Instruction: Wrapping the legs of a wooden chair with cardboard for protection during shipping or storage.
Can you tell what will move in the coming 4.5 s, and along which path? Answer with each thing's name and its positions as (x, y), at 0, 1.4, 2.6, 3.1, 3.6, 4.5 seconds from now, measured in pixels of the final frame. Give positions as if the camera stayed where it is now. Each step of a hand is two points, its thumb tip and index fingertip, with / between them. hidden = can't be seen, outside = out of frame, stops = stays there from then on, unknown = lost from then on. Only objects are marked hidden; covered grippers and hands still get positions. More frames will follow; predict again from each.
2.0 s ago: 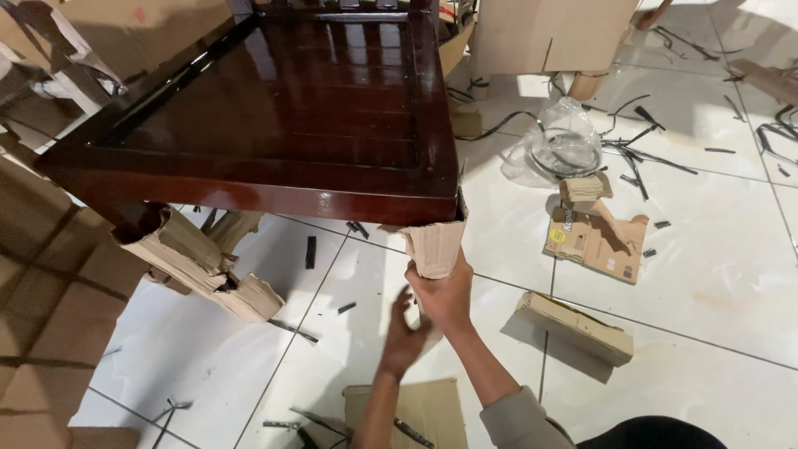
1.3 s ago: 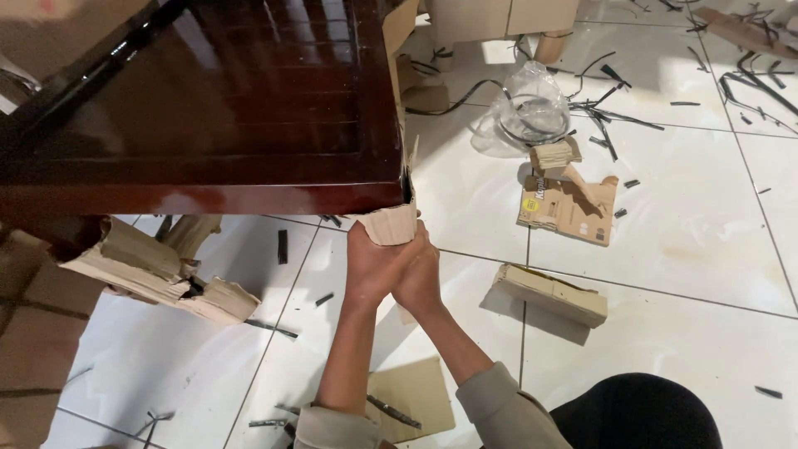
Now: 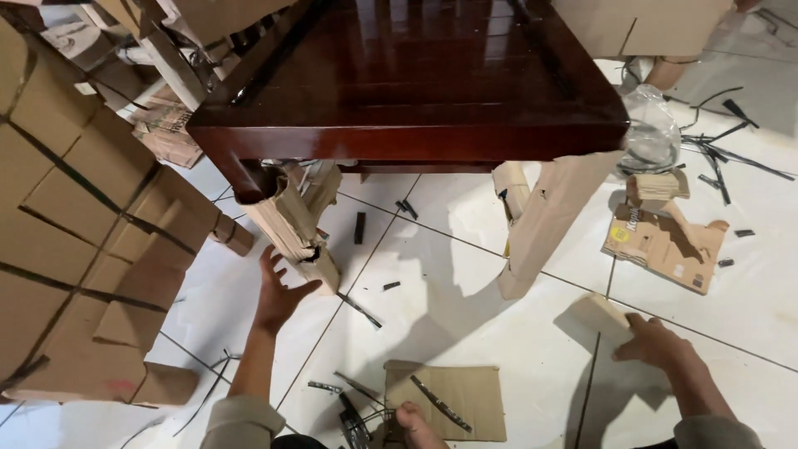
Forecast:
dark wooden chair: (405, 75) (474, 71) (464, 70) stops
folded cardboard sleeve with yellow inside: (607, 319) (530, 209) (418, 235) (344, 264) (308, 260) (363, 271)
torn cardboard leg wrap: (289, 227) (389, 271) (369, 325) (374, 336) (373, 338) (380, 340)
left hand: (317, 282)/(272, 244) (427, 276)/(378, 268) (376, 288)/(355, 224) (380, 299)/(353, 239) (314, 271)/(355, 256) (338, 250)/(357, 272)
right hand: (613, 354)/(625, 314) (501, 240)/(535, 213) (424, 273)/(440, 206) (378, 274)/(389, 200) (349, 306)/(358, 222) (395, 304)/(393, 225)

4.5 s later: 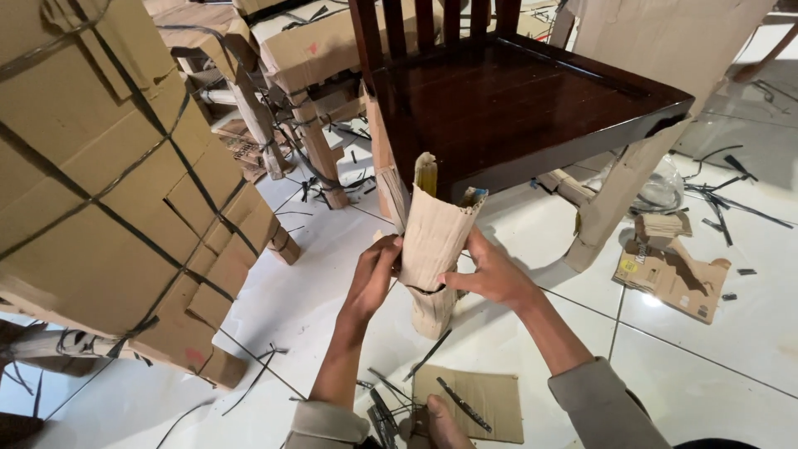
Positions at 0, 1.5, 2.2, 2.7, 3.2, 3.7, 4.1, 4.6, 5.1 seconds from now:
folded cardboard sleeve with yellow inside: (436, 231) (446, 214) (422, 226) (441, 226) (438, 221) (436, 232) stops
torn cardboard leg wrap: (430, 309) (432, 302) (432, 302) (437, 295) (443, 287) (434, 275) (439, 287) (428, 273) (435, 278)
left hand: (400, 236)/(410, 258) (405, 243)/(397, 237) (415, 255)/(373, 229) (441, 265)/(398, 218) (463, 258)/(415, 216) (468, 279)/(417, 222) (462, 275)/(409, 226) (466, 273)/(409, 223) (427, 264)/(383, 219)
right hand: (441, 285)/(441, 222) (470, 244)/(486, 193) (438, 262)/(438, 228) (467, 250)/(473, 214) (475, 255)/(497, 226) (417, 294)/(443, 253) (412, 307)/(457, 272) (413, 302)/(454, 261) (413, 295)/(452, 258)

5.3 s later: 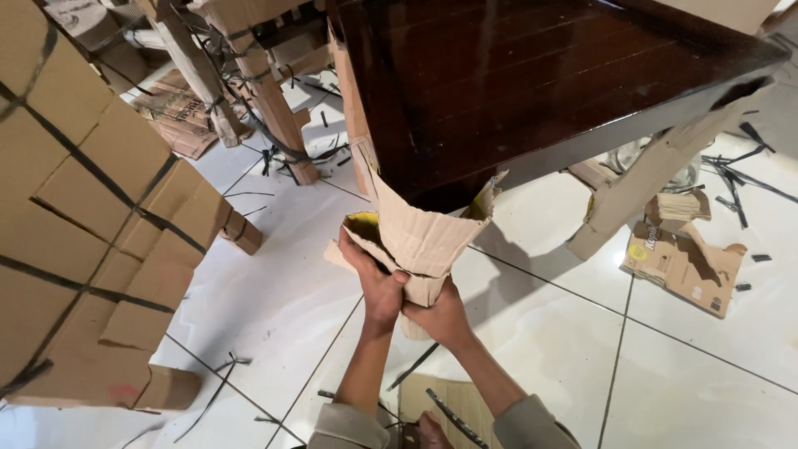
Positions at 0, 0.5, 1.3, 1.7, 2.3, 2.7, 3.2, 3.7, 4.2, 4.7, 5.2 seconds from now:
dark wooden chair: (524, 72) (524, 72) (524, 72) (524, 72) (524, 72) (524, 72) (524, 72) (524, 72) (501, 73) (521, 74) (515, 80)
folded cardboard sleeve with yellow inside: (424, 237) (423, 238) (427, 226) (423, 226) (425, 229) (429, 230) (428, 231) (422, 236) (423, 246) (490, 222) (482, 223)
torn cardboard leg wrap: (420, 291) (419, 286) (415, 271) (418, 271) (419, 275) (421, 277) (420, 281) (415, 279) (416, 283) (469, 273) (474, 271)
left hand: (409, 282)/(346, 220) (405, 285)/(376, 220) (455, 276)/(404, 228) (445, 277)/(415, 225) (444, 284)/(418, 229) (444, 292)/(420, 231) (428, 283)/(424, 234) (403, 319)/(370, 288) (451, 297)/(418, 272) (459, 324)/(443, 307) (511, 271)/(460, 220)
right hand: (401, 309)/(427, 267) (397, 294)/(428, 262) (399, 289)/(420, 254) (405, 284)/(429, 262) (420, 310)/(428, 263) (410, 306)/(423, 269) (409, 296)/(423, 250) (392, 277)/(429, 240) (392, 289)/(419, 251) (449, 282)/(467, 254) (460, 298)/(490, 264)

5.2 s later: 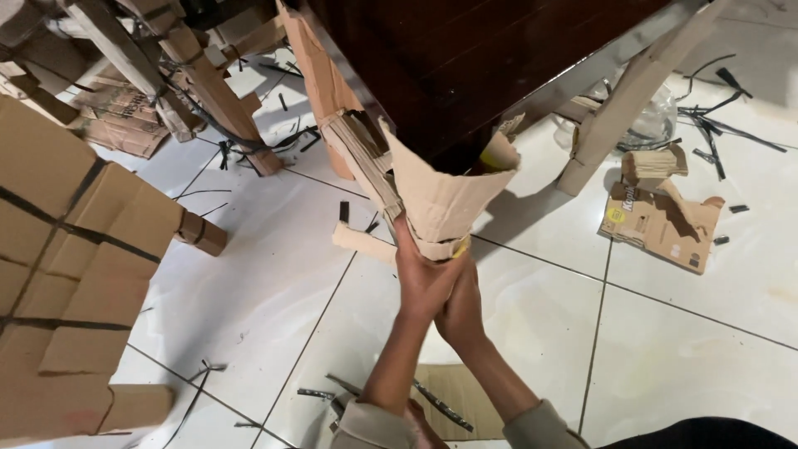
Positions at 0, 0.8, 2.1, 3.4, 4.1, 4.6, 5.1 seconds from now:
folded cardboard sleeve with yellow inside: (443, 203) (438, 210) (437, 188) (434, 183) (430, 195) stops
torn cardboard leg wrap: (439, 254) (431, 253) (431, 272) (435, 272) (420, 270) (428, 253) (426, 255)
left hand: (475, 252)/(418, 202) (462, 254)/(434, 202) (459, 257)/(450, 216) (459, 241)/(430, 193) (395, 273)/(357, 220) (403, 267)/(381, 228) (397, 242)/(374, 221)
right hand: (427, 284)/(456, 246) (418, 291)/(437, 245) (408, 237)/(431, 183) (399, 233)/(411, 169) (411, 268)/(464, 180) (396, 259)/(446, 225) (403, 265)/(440, 228)

